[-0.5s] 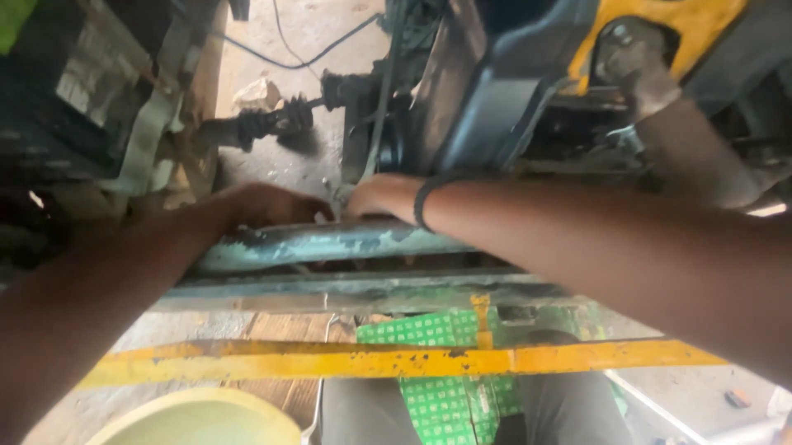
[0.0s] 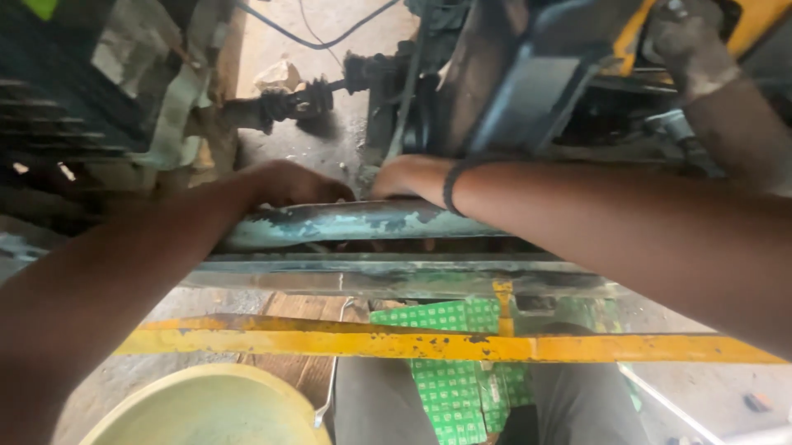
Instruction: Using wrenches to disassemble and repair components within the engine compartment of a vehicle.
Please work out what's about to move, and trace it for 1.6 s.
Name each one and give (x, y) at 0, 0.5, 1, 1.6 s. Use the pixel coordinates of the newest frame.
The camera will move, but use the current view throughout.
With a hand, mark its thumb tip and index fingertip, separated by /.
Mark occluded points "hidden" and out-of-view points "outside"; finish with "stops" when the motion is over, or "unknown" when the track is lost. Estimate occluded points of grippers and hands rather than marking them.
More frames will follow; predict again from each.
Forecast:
left hand: (327, 221)/(347, 210) (335, 221)/(350, 208) (340, 224)/(354, 210) (340, 217)/(357, 197)

